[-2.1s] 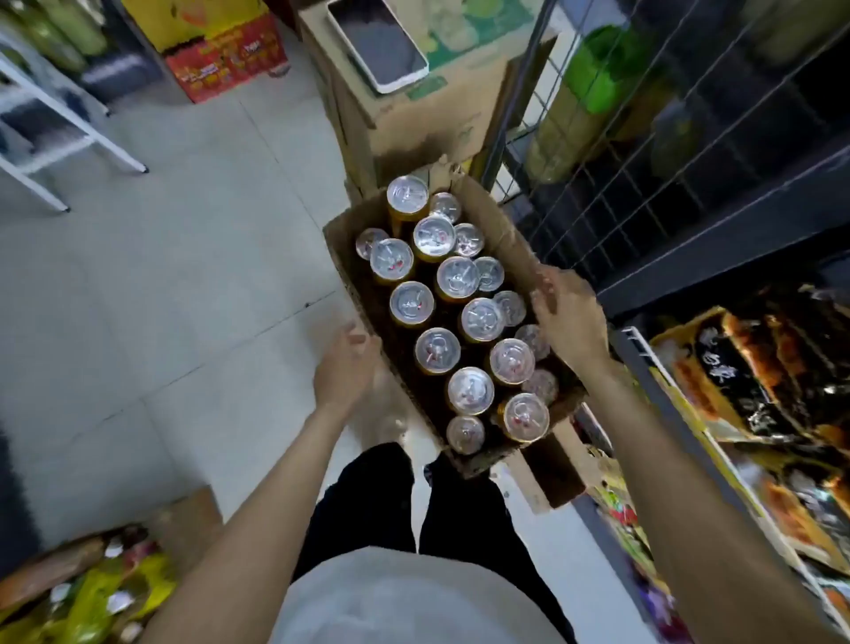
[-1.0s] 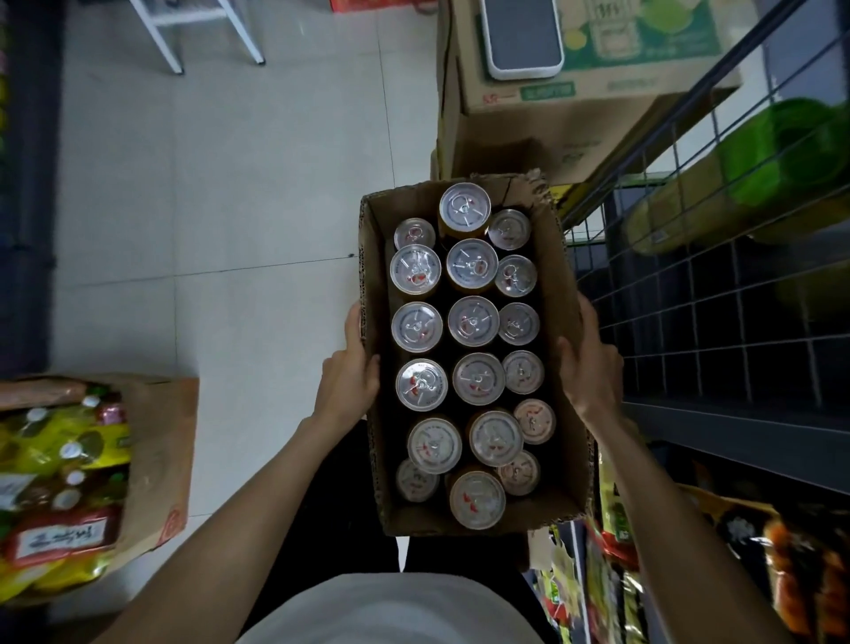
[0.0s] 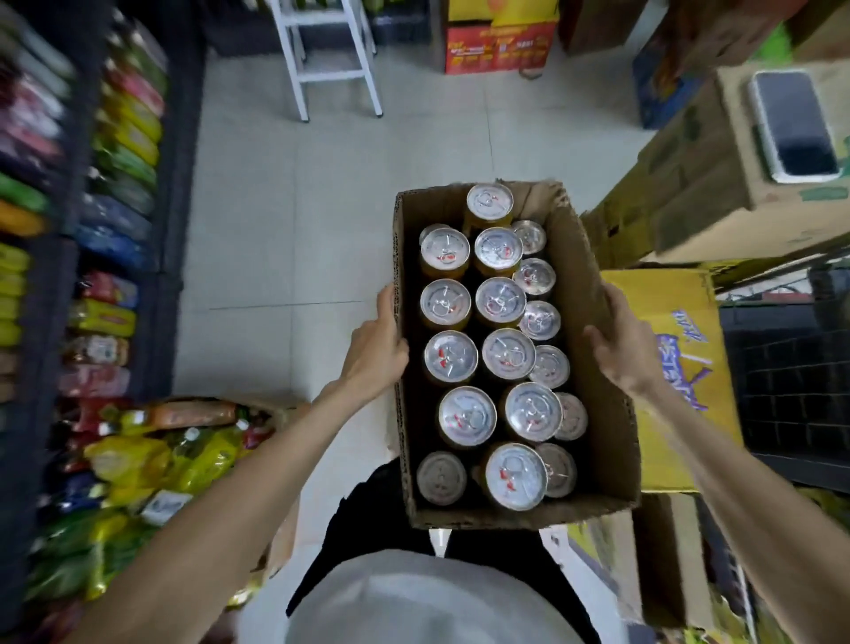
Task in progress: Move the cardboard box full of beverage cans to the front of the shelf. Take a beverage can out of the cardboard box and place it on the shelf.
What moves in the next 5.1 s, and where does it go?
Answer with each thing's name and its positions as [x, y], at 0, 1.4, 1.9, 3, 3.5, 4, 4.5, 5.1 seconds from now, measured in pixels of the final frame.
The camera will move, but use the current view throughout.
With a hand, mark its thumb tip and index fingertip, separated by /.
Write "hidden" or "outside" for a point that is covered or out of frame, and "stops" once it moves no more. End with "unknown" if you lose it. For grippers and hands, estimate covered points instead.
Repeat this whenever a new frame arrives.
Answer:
open cardboard box of cans: [511, 356] outside outside outside outside stops
gold Red Bull can: [498, 250] [498, 250] [498, 250] [498, 250] [498, 250] [498, 250] [498, 250] outside
gold Red Bull can: [499, 300] [499, 300] [499, 300] [499, 300] [499, 300] [499, 300] [499, 300] outside
left hand: [398, 336]/[391, 278] outside outside outside outside outside outside outside
right hand: [589, 330]/[603, 283] outside outside outside outside outside outside outside

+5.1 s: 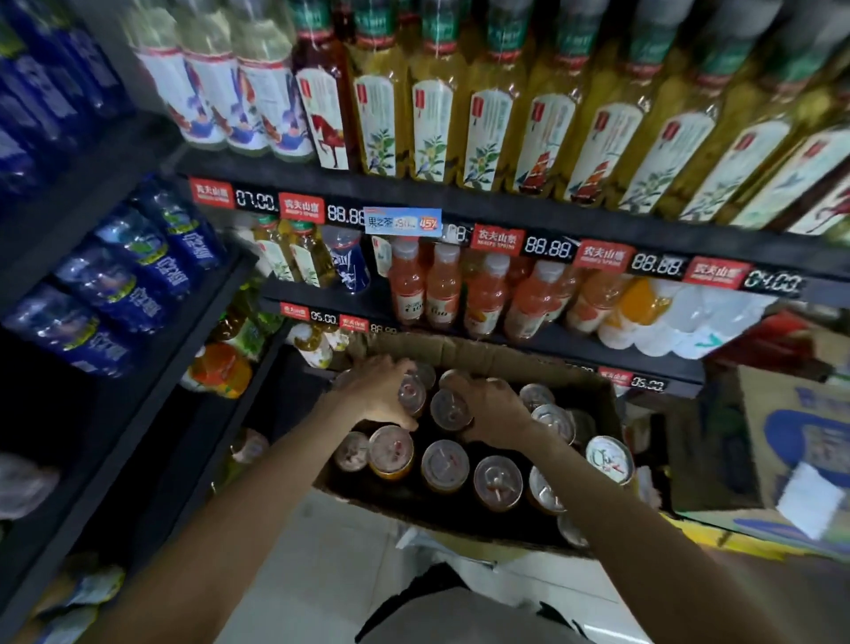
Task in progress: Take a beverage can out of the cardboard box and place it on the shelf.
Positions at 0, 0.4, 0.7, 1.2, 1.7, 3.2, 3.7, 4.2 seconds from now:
gold Red Bull can: [409, 396] [416, 359] [444, 249] outside outside outside outside outside
gold Red Bull can: [452, 409] [503, 338] [543, 278] outside outside outside outside outside
left hand: [416, 426]/[413, 366] [429, 370]/[414, 318] [455, 181]/[453, 167] unknown
right hand: [458, 436]/[446, 383] [491, 333]/[514, 296] [571, 223]/[566, 202] unknown

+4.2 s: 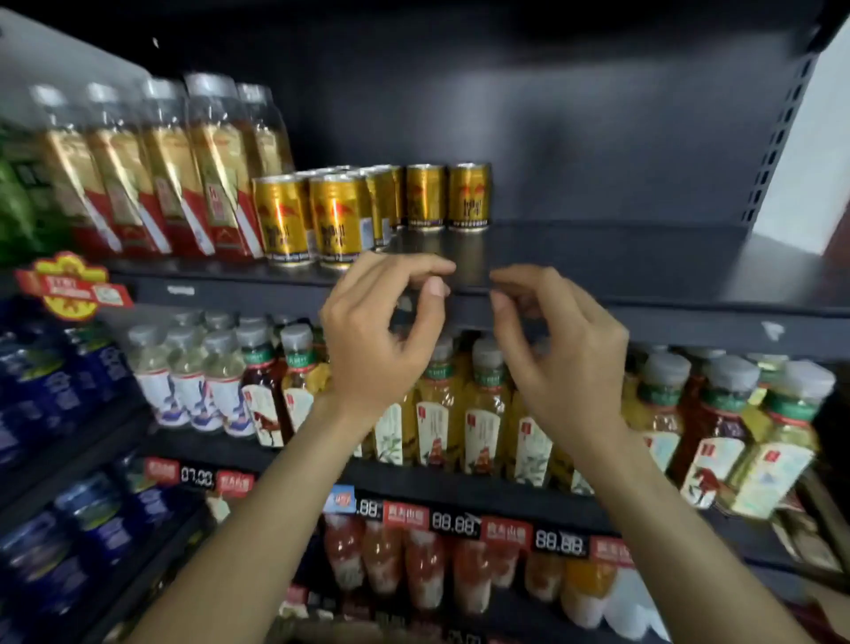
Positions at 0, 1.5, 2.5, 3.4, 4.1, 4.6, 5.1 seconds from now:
gold Red Bull can: hidden outside [501, 174] [522, 201] [516, 198] stops
gold Red Bull can: hidden outside [569, 181] [572, 201] stops
left hand: [429, 265]/[446, 260] [431, 643]/[408, 575] [532, 133]/[487, 114] [538, 210]/[542, 152] [522, 208]/[528, 147] [550, 176]/[553, 144] [443, 447]/[452, 428]
right hand: [505, 288]/[498, 275] outside/[526, 585] [555, 157]/[585, 124] [568, 212]/[558, 157] [554, 206]/[547, 152] [560, 186]/[556, 135] [512, 477]/[504, 456]

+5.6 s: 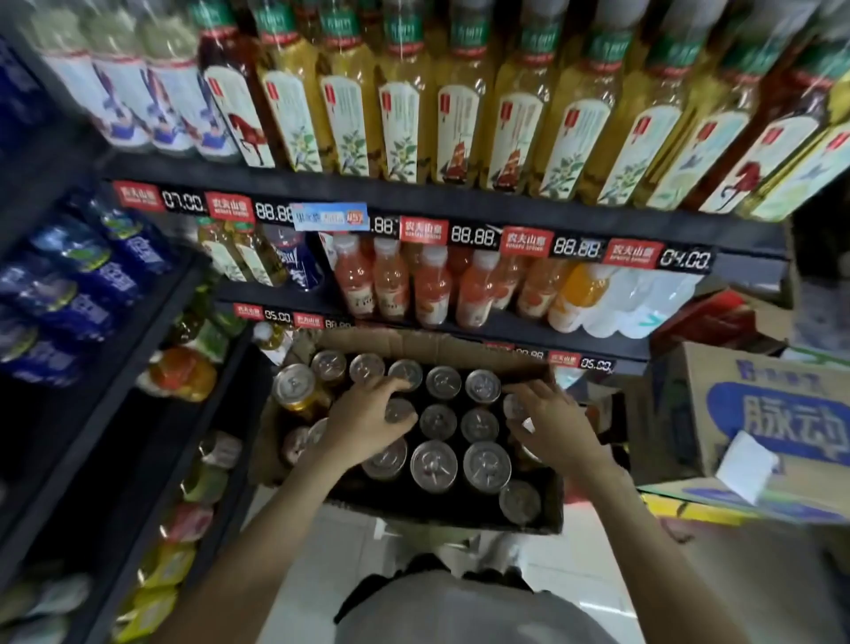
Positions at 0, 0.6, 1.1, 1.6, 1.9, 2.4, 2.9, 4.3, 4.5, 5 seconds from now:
gold Red Bull can: [486, 466] [489, 465] [504, 295] outside outside outside outside outside outside outside
gold Red Bull can: [530, 438] [539, 442] [630, 332] outside outside outside outside outside outside outside
left hand: [418, 411]/[412, 381] [500, 493]/[491, 431] [534, 288]/[491, 249] outside outside outside outside outside outside [539, 186]/[543, 172]
right hand: [511, 423]/[502, 387] [525, 471]/[547, 416] [639, 316]/[629, 282] outside outside outside outside outside outside [646, 220]/[628, 201]

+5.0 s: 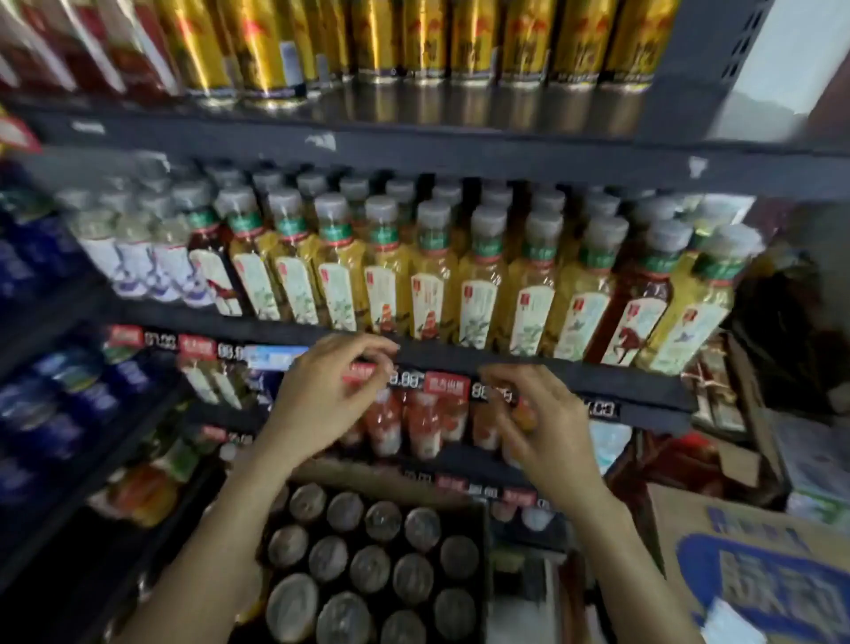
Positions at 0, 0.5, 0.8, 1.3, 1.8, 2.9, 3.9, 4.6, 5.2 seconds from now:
gold Red Bull can: [292, 607] [292, 607] [294, 608] [288, 545] [372, 343] [701, 37] [716, 45] [723, 45] [734, 48]
gold Red Bull can: [344, 620] [344, 620] [344, 627] [387, 550] [530, 404] [767, 17] outside [705, 10] [705, 10]
left hand: [393, 362]/[405, 349] [302, 642]/[307, 557] outside/[296, 567] [299, 563]/[297, 503] [402, 339]/[385, 279] [753, 15]/outside [747, 47]/outside [719, 66]/[711, 4] outside
right hand: [489, 390]/[479, 372] outside/[361, 567] outside/[351, 581] [389, 531]/[413, 507] [509, 374]/[551, 328] outside outside [728, 35]/outside outside

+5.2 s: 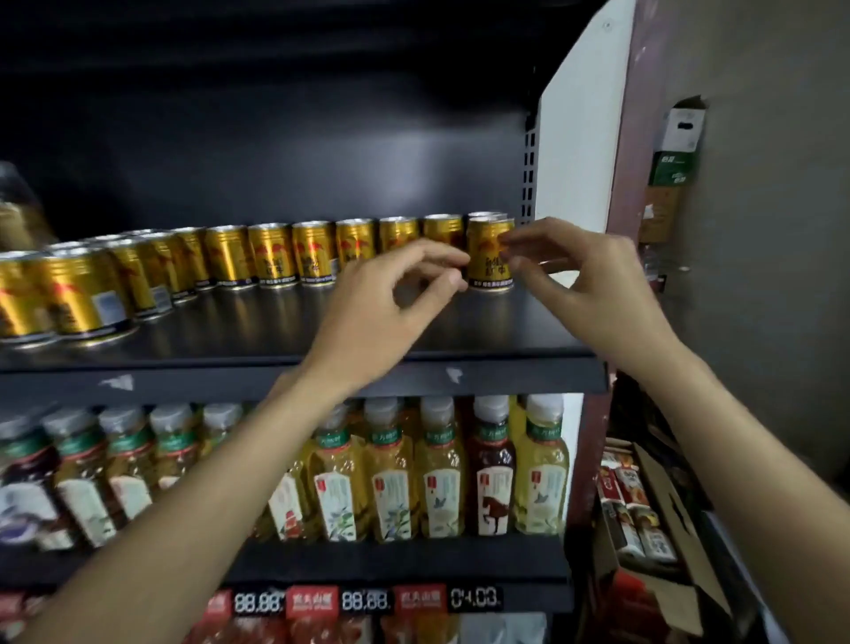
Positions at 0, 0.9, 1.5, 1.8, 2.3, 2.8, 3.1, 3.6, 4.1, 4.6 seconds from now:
gold Red Bull can: outside outside outside outside [77, 496] [347, 262] [382, 274] [383, 277] [385, 264] [393, 260]
gold Red Bull can: outside outside outside outside outside [420, 247] [434, 266] [437, 271] [430, 256] [437, 252]
left hand: [458, 268]/[471, 256] outside outside outside outside/[52, 414] [371, 221]/[320, 207] [410, 238]/[359, 225] [392, 274]/[379, 217] [390, 261]/[390, 225] [398, 258]/[396, 226]
right hand: [512, 257]/[500, 236] outside outside outside [134, 481]/[238, 399] [402, 215]/[463, 197] [411, 245]/[463, 228] [454, 256]/[432, 229] [416, 243]/[427, 215] [432, 238]/[430, 217]

